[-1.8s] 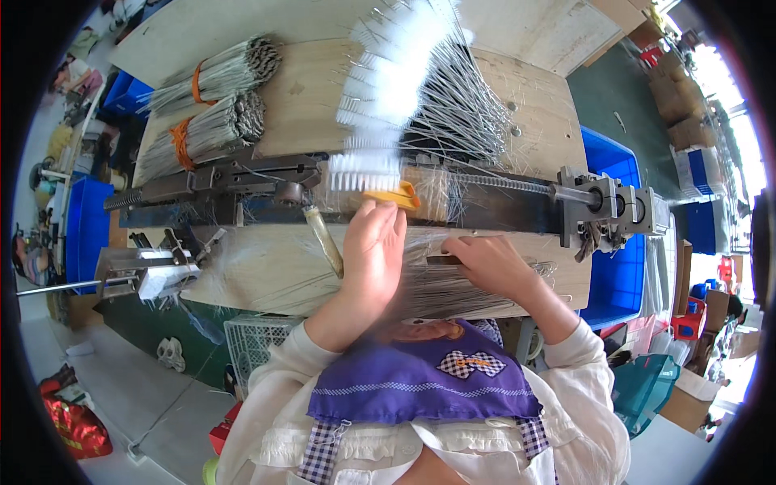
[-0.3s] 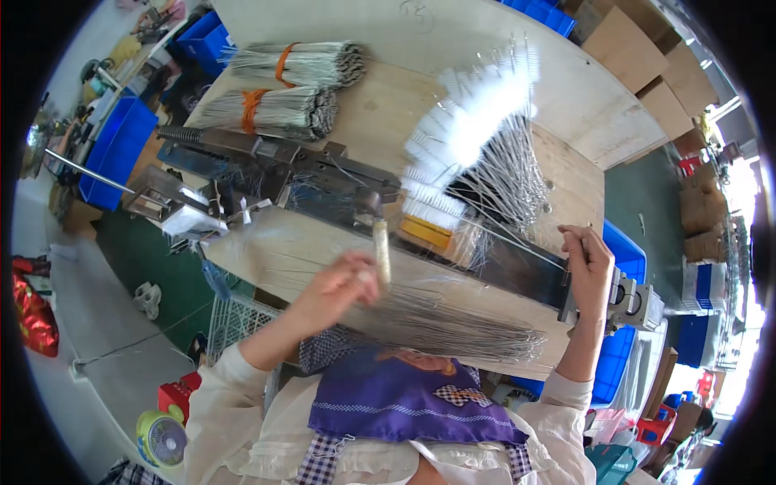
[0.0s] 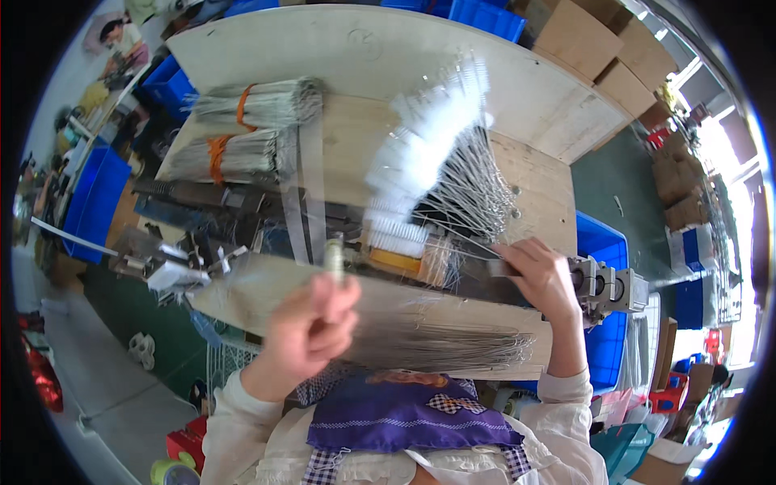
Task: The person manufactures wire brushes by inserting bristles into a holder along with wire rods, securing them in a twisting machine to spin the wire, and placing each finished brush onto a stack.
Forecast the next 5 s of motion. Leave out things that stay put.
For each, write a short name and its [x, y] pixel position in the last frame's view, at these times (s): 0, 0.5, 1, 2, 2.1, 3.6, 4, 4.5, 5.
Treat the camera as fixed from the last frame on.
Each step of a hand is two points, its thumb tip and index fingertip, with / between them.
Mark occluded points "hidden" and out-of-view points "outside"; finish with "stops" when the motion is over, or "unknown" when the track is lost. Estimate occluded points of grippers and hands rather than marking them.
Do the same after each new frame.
yellow bristle holder: [394, 259] [394, 259] [394, 259] [394, 259] [394, 259] [410, 241] [374, 218] stops
flat metal plate: [501, 268] [529, 142] [414, 268] [404, 250] [407, 239] [439, 206] [386, 232] [366, 222] [369, 222]
clamp lever with cream handle: [335, 261] [326, 281] stops
wire brush stem: hidden [441, 299] [436, 239] [440, 245] [439, 243] [493, 252] stops
bunch of white bristles: hidden hidden hidden [222, 258] [223, 259] [383, 235] [366, 235] [365, 232] [363, 227]
left hand: [312, 277]/[320, 316] [425, 329]/[417, 332] [391, 253]/[392, 248] [215, 266]/[238, 277] [216, 261]/[238, 272] [374, 234]/[415, 240] [321, 220]/[388, 215] [314, 225]/[381, 221] [314, 224]/[384, 223]
right hand: [515, 271]/[501, 248] [538, 157]/[536, 146] [430, 259]/[413, 237] [415, 260]/[412, 247] [418, 251]/[418, 240] [427, 222]/[419, 231] [417, 248]/[399, 224] [395, 226]/[389, 219] [397, 242]/[383, 232]

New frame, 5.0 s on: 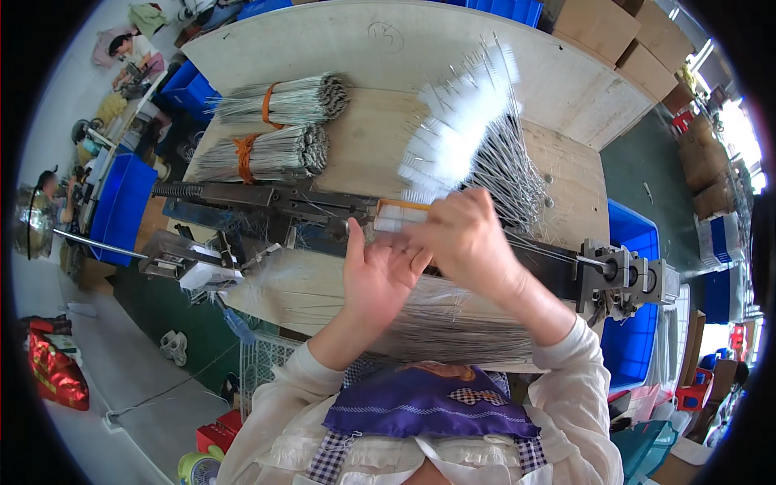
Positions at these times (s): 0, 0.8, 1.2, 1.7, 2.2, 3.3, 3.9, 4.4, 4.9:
yellow bristle holder: [403, 211] [406, 213] [399, 209] [412, 242] [424, 246] stops
flat metal plate: [401, 215] [405, 215] [418, 218] [449, 266] [469, 300] hidden [511, 261] [483, 260] [449, 258]
clamp lever with cream handle: [360, 275] [360, 275] [360, 275] [360, 275] [360, 275] [360, 275] [366, 259] [316, 251] [316, 251]
wire brush stem: [521, 244] [521, 244] [521, 244] [521, 244] [521, 244] [496, 233] [476, 234] hidden hidden
bunch of white bristles: [395, 221] [407, 226] [397, 223] [408, 221] [408, 221] [440, 232] [431, 232] hidden hidden
wire brush stem: hidden hidden hidden hidden hidden hidden hidden [517, 303] [484, 239]
left hand: [347, 219]/[416, 216] [349, 215]/[413, 210] [345, 218]/[403, 209] [398, 238]/[408, 232] [342, 336]/[347, 293] [373, 308]/[381, 310] [336, 273]/[347, 310] [434, 321]/[430, 329] [410, 250]/[411, 241]
right hand: [430, 235]/[416, 225] [429, 216]/[424, 205] [443, 238]/[432, 207] [458, 284]/[457, 265] [468, 307]/[475, 297] [549, 231]/[546, 231] [521, 262]/[514, 245] [557, 167]/[556, 159] [463, 250]/[458, 234]

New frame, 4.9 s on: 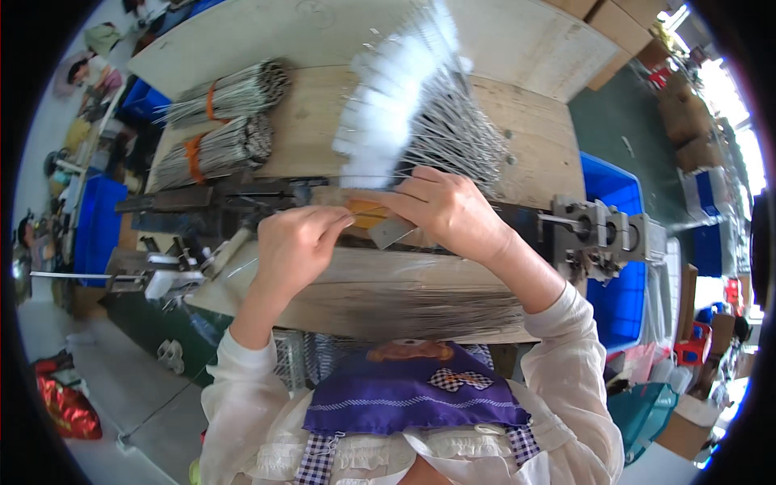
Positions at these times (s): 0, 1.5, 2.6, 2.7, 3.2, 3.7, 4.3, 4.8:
yellow bristle holder: [367, 213] [367, 213] [492, 161] [486, 167] [381, 203] [347, 193] [339, 189] [334, 187]
flat metal plate: [390, 232] [321, 207] [511, 163] [527, 161] [387, 197] [370, 195] [349, 194] [343, 194]
clamp lever with cream handle: [228, 251] [295, 251] [290, 262] stops
bunch of white bristles: hidden hidden [495, 219] [445, 199] [350, 200] [334, 207] [326, 207] [315, 206]
left hand: [351, 228]/[352, 218] [321, 252]/[321, 243] [482, 226]/[476, 252] [444, 211]/[444, 234] [348, 207]/[367, 227] [298, 195]/[366, 179] [280, 206]/[354, 188] [281, 207]/[356, 185]
right hand: [406, 221]/[396, 205] [332, 204]/[321, 195] [500, 159]/[506, 160] [499, 161]/[499, 152] [402, 205]/[386, 192] [428, 174]/[416, 164] [373, 191]/[366, 185] [362, 208]/[341, 197]

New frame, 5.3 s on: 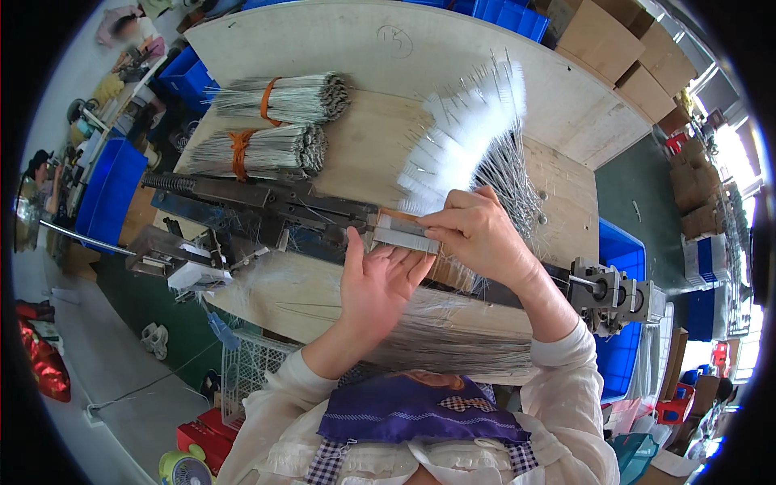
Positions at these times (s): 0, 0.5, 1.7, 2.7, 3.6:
yellow bristle holder: [404, 223] [411, 223] [432, 262] stops
flat metal plate: [407, 227] [428, 195] [459, 320] [596, 253] hidden
bunch of white bristles: [405, 240] [409, 234] [436, 239] [436, 239] hidden
left hand: [347, 227]/[414, 223] [347, 225]/[413, 221] [329, 334]/[329, 296] [398, 348]/[405, 326] [359, 341]/[364, 356]
right hand: [436, 232]/[427, 222] [449, 224]/[441, 207] [466, 327]/[461, 316] [563, 241]/[556, 224] [558, 210]/[551, 194]

